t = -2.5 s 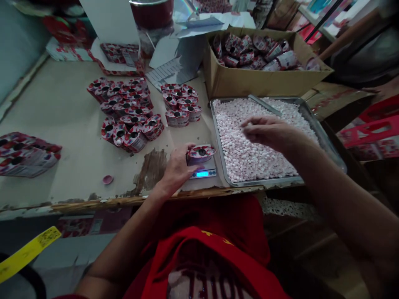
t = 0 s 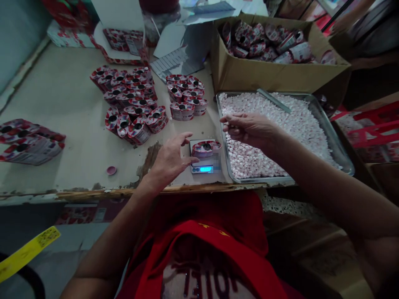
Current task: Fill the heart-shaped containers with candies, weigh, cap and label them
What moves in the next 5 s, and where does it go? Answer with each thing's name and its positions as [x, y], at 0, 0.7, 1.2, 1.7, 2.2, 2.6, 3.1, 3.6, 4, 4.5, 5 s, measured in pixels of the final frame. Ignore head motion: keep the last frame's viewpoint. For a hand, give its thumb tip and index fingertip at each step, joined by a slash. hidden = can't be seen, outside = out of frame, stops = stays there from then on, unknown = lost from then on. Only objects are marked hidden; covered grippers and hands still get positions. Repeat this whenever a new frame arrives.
red patterned candy container: [206, 149] [203, 150] [148, 149] [55, 152] [51, 155] stops
red patterned candy container: [182, 111] [182, 111] [177, 111] [195, 122] [204, 147] stops
left hand: [197, 160]/[192, 135] [197, 162]/[196, 142] [147, 151]/[149, 141] [52, 153]/[46, 140] [110, 136]/[104, 124] [128, 139]/[123, 128] [170, 131]/[168, 122] [186, 151]/[186, 139] [176, 150]/[175, 136] [179, 153]/[178, 142] [192, 157]/[190, 141]
right hand: [222, 120]/[223, 122] [198, 140]/[206, 144] [186, 114]/[185, 109] [198, 125]/[202, 127] [178, 120]/[180, 118] [172, 122]/[172, 120] [257, 98]/[263, 102] [220, 140]/[217, 145] [209, 141]/[204, 146] [259, 135]/[258, 133] [262, 122]/[264, 123]

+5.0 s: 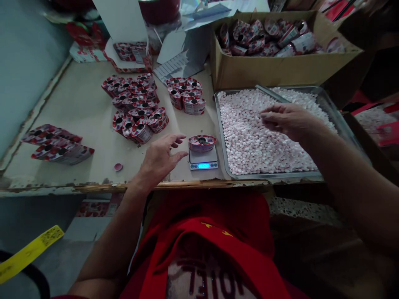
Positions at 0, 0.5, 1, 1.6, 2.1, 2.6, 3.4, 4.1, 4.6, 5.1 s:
red patterned candy container: [202, 144] [202, 144] [202, 144] [198, 143] [110, 147] [78, 159] hidden hidden hidden [84, 159]
red patterned candy container: [195, 105] [195, 105] [195, 105] [195, 105] [192, 107] [198, 141] [200, 144] stops
large bunch of red candy containers: [135, 106] [135, 106] [135, 106] [135, 106] [135, 106] [135, 106] [135, 106] [139, 108] [148, 115] [148, 118]
small bunch of red candy containers: [183, 89] [183, 89] [183, 89] [183, 89] [183, 89] [183, 89] [183, 89] [182, 95] [193, 109] [193, 106]
left hand: [187, 153]/[186, 139] [186, 152]/[185, 137] [184, 150]/[183, 135] [194, 155]/[193, 138] [117, 148]/[110, 140] [86, 157]/[76, 149] [92, 73]/[89, 75] [144, 78]/[154, 75] [168, 84]/[178, 88] [129, 38]/[127, 42]
right hand: [257, 118]/[259, 118] [202, 144]/[197, 141] [225, 116]/[232, 116] [194, 142]/[199, 137] [191, 107]/[195, 105] [201, 140]/[207, 146] [221, 105]/[219, 111] [170, 85]/[173, 92] [178, 102]/[187, 108] [241, 129]/[246, 121]

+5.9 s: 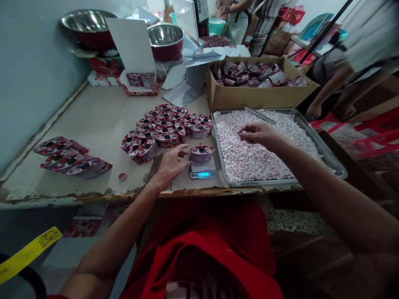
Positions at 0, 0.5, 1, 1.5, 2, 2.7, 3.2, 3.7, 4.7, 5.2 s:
red patterned candy container: [201, 154] [201, 154] [201, 153] [189, 154] [225, 127] [237, 125] [225, 122] [219, 126] [104, 133] [93, 132]
red patterned candy container: [201, 131] [201, 131] [200, 131] [203, 140] [204, 157] stops
left hand: [192, 163]/[189, 146] [189, 158]/[187, 142] [192, 161]/[193, 145] [192, 158]/[193, 150] [222, 129]/[231, 119] [236, 128]/[244, 119] [227, 128]/[229, 117] [224, 131]/[225, 122] [113, 133]/[110, 123] [104, 132]/[93, 126]
right hand: [237, 137]/[239, 136] [201, 154]/[200, 148] [201, 131]/[203, 129] [202, 142]/[206, 142] [238, 124]/[234, 128] [247, 126]/[243, 125] [247, 126]/[243, 114] [229, 118]/[221, 112] unknown

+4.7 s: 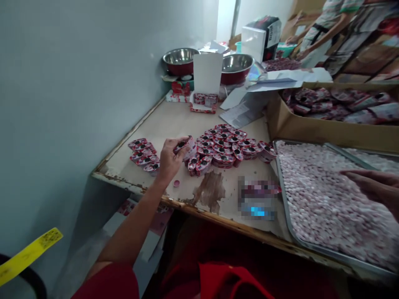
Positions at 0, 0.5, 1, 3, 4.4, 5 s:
red patterned candy container: [182, 146] [167, 140] [167, 145] stops
red patterned candy container: [259, 190] [259, 190] [263, 189] [283, 161] [262, 186] [262, 186]
left hand: [187, 147]/[187, 138] [175, 141]/[168, 134] unknown

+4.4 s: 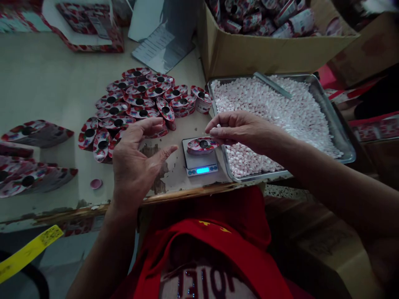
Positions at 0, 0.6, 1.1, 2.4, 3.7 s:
red patterned candy container: [203, 146] [203, 146] [203, 146] [201, 146] [155, 173]
red patterned candy container: [201, 99] [201, 99] [201, 99] [201, 98] [194, 159]
left hand: [177, 144]/[165, 120] [183, 153]/[173, 129] [186, 152]/[178, 129] [192, 158]/[189, 134] [166, 182]/[158, 164]
right hand: [207, 134]/[213, 132] [203, 151]/[197, 138] [254, 121]/[256, 111] [209, 91]/[207, 93] [180, 157]/[176, 159]

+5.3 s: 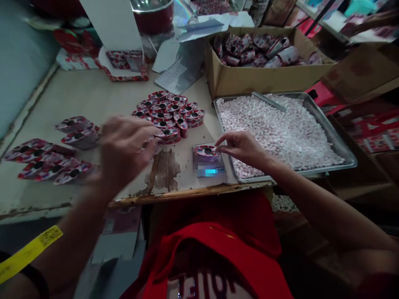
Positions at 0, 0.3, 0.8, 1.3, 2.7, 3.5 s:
red patterned candy container: [208, 154] [207, 152] [231, 131] [271, 115] [212, 152] [213, 151]
left hand: [158, 140]/[155, 130] [198, 160]/[194, 135] [224, 132]/[229, 128] [256, 114]/[262, 110] [191, 146]/[186, 137] [217, 148]/[215, 144]
right hand: [215, 149]/[216, 148] [215, 152]/[212, 148] [249, 130]/[247, 129] unknown

